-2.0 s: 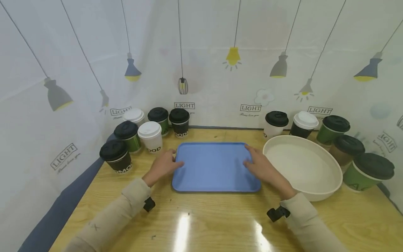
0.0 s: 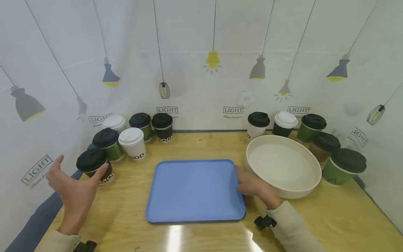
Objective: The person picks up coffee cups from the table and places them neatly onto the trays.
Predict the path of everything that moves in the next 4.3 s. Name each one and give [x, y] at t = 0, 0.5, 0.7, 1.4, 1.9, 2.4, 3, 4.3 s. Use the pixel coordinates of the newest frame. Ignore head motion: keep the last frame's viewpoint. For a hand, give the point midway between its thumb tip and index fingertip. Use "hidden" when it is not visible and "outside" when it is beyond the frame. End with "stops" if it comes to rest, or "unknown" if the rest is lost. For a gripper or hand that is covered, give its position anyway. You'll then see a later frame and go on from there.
dark coffee cup with black lid and white lettering: [95, 165] [95, 166] [96, 165] [135, 164] [161, 159] stops
left hand: [95, 158] [95, 156] [98, 156] [137, 155] [163, 150] [166, 152] [165, 156] [107, 139]

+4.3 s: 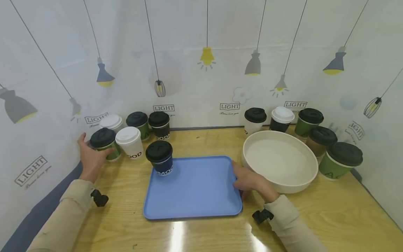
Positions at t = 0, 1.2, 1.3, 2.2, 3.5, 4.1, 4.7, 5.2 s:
green coffee cup with black lid: [106, 143] [102, 154] [103, 156] [148, 177] [192, 154] stops
left hand: [104, 139] [108, 146] [109, 149] [155, 167] [195, 151] [196, 154] [183, 172] [144, 164]

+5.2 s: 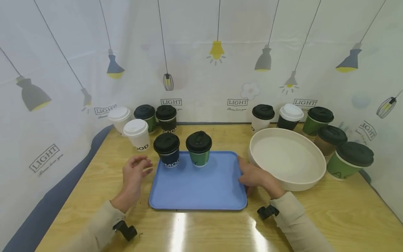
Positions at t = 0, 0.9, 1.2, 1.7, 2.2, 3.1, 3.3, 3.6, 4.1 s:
white coffee cup with white lid: [137, 135] [137, 134] [138, 135] [135, 143] [134, 159] [194, 176] [213, 177] [224, 171] [230, 152]
left hand: [151, 157] [143, 130] [142, 130] [139, 137] [140, 151] [200, 168] [216, 170] [227, 166] [231, 150]

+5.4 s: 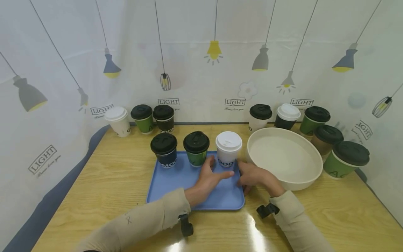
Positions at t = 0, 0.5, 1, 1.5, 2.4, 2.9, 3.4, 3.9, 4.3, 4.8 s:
white coffee cup with white lid: [118, 121] [118, 121] [118, 121] [118, 121] [121, 122] [120, 124] [120, 129] [123, 140] [128, 148] [137, 161]
left hand: [222, 161] [191, 170] [138, 151] [121, 123] [123, 117] [121, 119] [124, 125] [127, 134] [132, 141] [142, 154]

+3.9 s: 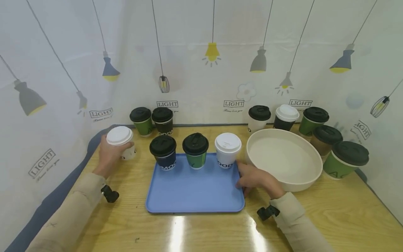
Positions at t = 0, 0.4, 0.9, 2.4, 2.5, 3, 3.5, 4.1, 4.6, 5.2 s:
white coffee cup with white lid: [122, 142] [127, 151] [136, 164] [158, 177] stops
left hand: [126, 137] [131, 143] [141, 157] [164, 170] [164, 170] [155, 173] [133, 158] [137, 127] [141, 116] [141, 115]

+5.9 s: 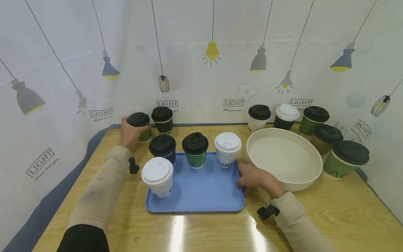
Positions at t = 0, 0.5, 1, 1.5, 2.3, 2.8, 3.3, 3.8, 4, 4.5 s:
green coffee cup with black lid: [140, 126] [135, 133] [132, 142] [132, 156] [123, 202] [166, 201] [196, 183] [196, 177] stops
left hand: [144, 122] [139, 128] [138, 137] [139, 150] [134, 195] [174, 193] [201, 175] [199, 168] [198, 168] [195, 171]

